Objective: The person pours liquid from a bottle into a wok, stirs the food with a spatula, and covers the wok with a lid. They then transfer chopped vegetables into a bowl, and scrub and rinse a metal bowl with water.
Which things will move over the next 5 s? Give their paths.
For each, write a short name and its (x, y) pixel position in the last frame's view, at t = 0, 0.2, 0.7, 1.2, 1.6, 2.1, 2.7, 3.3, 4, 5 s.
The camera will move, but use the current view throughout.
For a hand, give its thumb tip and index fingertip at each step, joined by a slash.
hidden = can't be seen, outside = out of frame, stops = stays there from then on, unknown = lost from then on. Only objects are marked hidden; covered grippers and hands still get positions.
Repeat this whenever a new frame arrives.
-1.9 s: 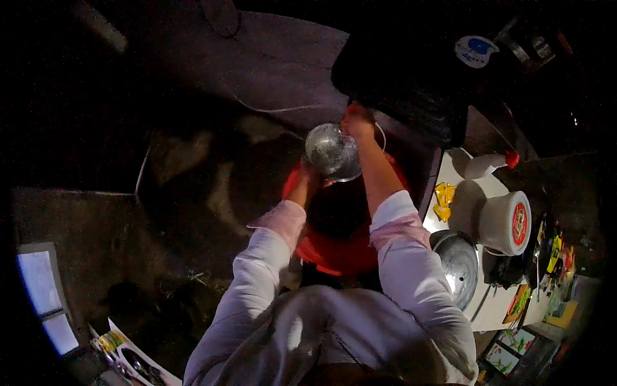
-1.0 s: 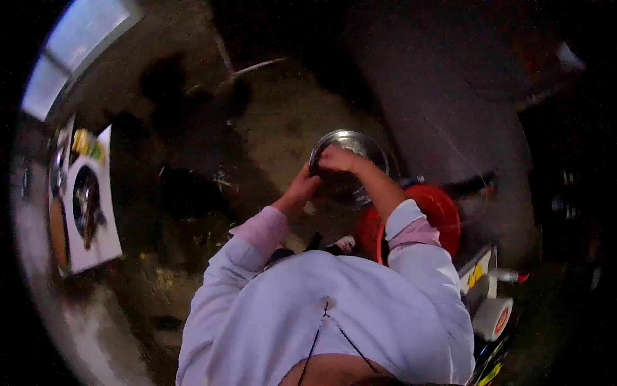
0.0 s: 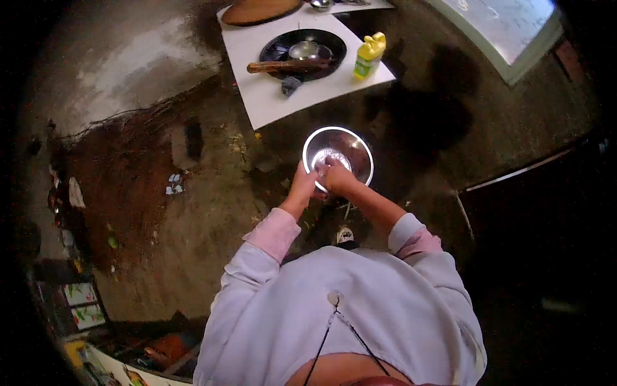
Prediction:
stainless steel bowl: (337, 160) (324, 138) (318, 143) (318, 135) (339, 141) (184, 274) (207, 380) outside outside outside
left hand: (318, 174)/(314, 161) (304, 157)/(299, 146) (303, 157)/(296, 149) (308, 152)/(292, 135) (348, 157)/(357, 142) (187, 284)/(173, 280) (217, 381)/(222, 383) outside outside outside
right hand: (320, 177)/(320, 166) (330, 172)/(325, 167) (342, 161)/(344, 159) (347, 141)/(347, 135) (322, 150)/(322, 152) (229, 228)/(235, 225) (126, 325)/(130, 326) (142, 356)/(142, 353) outside unknown

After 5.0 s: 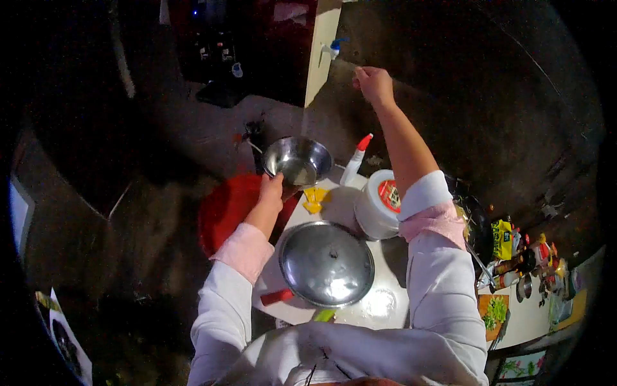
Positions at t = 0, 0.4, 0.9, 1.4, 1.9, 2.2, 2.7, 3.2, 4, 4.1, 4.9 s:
stainless steel bowl: (297, 162) (301, 142) (311, 132) (308, 132) (309, 135) (315, 149) (423, 189) (461, 185) (485, 216) (481, 211) (487, 196)
left hand: (283, 173)/(277, 164) (289, 152)/(286, 147) (298, 140)/(292, 138) (297, 140)/(291, 137) (297, 144)/(292, 140) (300, 156)/(299, 152) (403, 187)/(399, 181) (456, 185)/(455, 174) (487, 203)/(491, 193) (484, 196)/(491, 189) (479, 204)/(473, 193)
right hand: (356, 68)/(357, 78) (345, 35)/(348, 45) (341, 32)/(346, 34) (339, 29)/(345, 29) (344, 34)/(352, 35) (373, 188)/(369, 188) (430, 306)/(423, 301) (478, 348)/(473, 341) (488, 347)/(484, 340) (487, 347)/(484, 339) (495, 281)/(499, 276)

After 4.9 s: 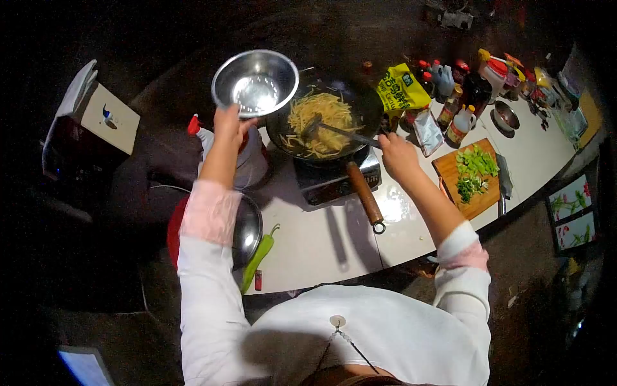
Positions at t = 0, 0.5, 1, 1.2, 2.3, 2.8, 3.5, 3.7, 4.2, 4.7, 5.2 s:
stainless steel bowl: (255, 84) (246, 224) (234, 241) (234, 242) (241, 238) (241, 234) (243, 234) (244, 235) (248, 232) stops
long metal spatula: (344, 133) (366, 99) (358, 106) (347, 104) (370, 117) (344, 97) (303, 111) (323, 100) (317, 100) stops
left hand: (239, 104)/(236, 98) (231, 252)/(230, 241) (224, 271)/(222, 259) (223, 271)/(220, 259) (226, 264)/(226, 254) (225, 260)/(225, 251) (227, 260)/(227, 250) (228, 260)/(228, 251) (230, 256)/(230, 247) stops
right hand: (386, 150)/(385, 141) (390, 104)/(392, 103) (372, 103)/(380, 106) (368, 102)/(374, 98) (385, 108)/(391, 110) (346, 94)/(356, 88) (293, 97)/(300, 85) (310, 91)/(312, 77) (306, 82)/(307, 73) (296, 83)/(295, 71) (294, 85)/(290, 74)

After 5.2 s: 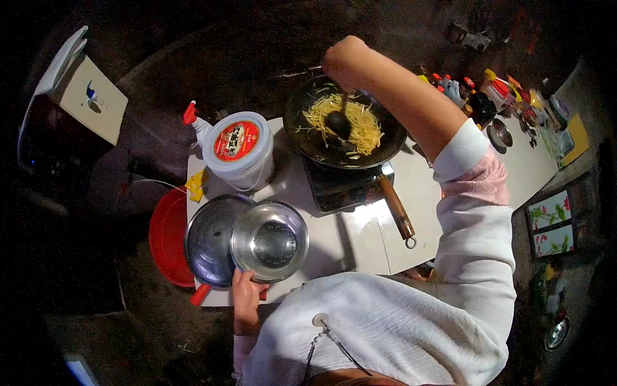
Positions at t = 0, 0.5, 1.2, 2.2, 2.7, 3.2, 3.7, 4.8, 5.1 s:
stainless steel bowl: (269, 241) (268, 243) (270, 241) (269, 246) (272, 243) (271, 244) (268, 251) (270, 255) (275, 252)
long metal spatula: (343, 104) (343, 87) (360, 81) (354, 112) (364, 106) (370, 116) (373, 129) (408, 150) (407, 136)
right hand: (348, 88)/(342, 74) (358, 79)/(364, 71) (386, 87)/(387, 87) (383, 123)/(385, 124) (388, 119)/(388, 117) (390, 137)/(391, 135) (394, 148)/(395, 147) (442, 147)/(442, 147) (438, 136)/(439, 134)

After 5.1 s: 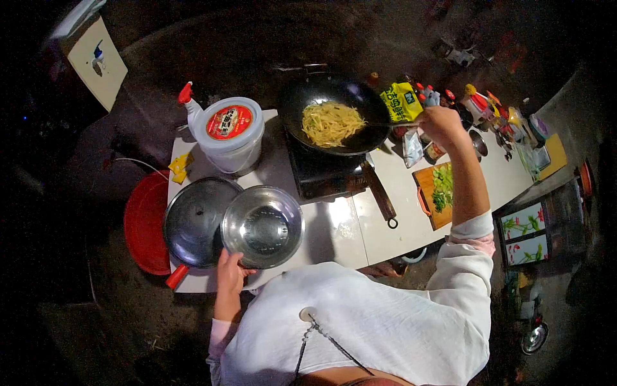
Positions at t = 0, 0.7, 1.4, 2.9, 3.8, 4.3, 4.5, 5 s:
stainless steel bowl: (262, 228) (288, 231) stops
long metal spatula: (393, 124) (391, 128) (371, 125) (373, 137) (380, 143) (404, 137) (401, 144) (395, 149)
round metal wok lid: (205, 221) (205, 221) (205, 221) (207, 225) (316, 110) (339, 96) (341, 102) (336, 117)
left hand: (239, 253)/(237, 241) (273, 252)/(269, 244) (278, 252)/(273, 246) (198, 217)/(192, 215) (322, 86)/(313, 81) (346, 81)/(340, 76) (350, 86)/(344, 82) (345, 101)/(340, 99)
right hand: (421, 125)/(421, 125) (421, 124)/(423, 126) (399, 136)/(404, 137) (399, 166)/(395, 159) (398, 173)/(398, 163) (424, 154)/(418, 157) (423, 152)/(414, 157) (413, 153)/(410, 148)

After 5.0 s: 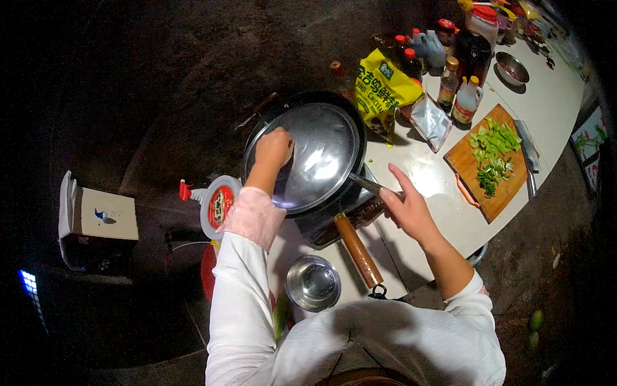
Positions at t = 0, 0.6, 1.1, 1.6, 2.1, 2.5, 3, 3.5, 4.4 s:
red plastic scoop with handle: (259, 303) (259, 303) (259, 303) (292, 271) (305, 269) (304, 269) (306, 268) (309, 269) (304, 272)
pale green vegetable slices: (253, 302) (253, 302) (253, 302) (252, 301) (266, 295) (256, 300) (257, 301) (265, 295) (258, 291)
left hand: (293, 143)/(286, 143) (289, 143)/(277, 126) (201, 314)/(204, 306) (238, 318)/(233, 315) (246, 329)/(250, 325) stops
right hand: (384, 191)/(388, 173) (430, 197)/(440, 169) (307, 321)/(318, 326) (240, 303)/(245, 297) (247, 301)/(249, 287) (243, 315)/(243, 301) (244, 315)/(242, 306) (241, 297)/(247, 286) (249, 301)/(243, 293)

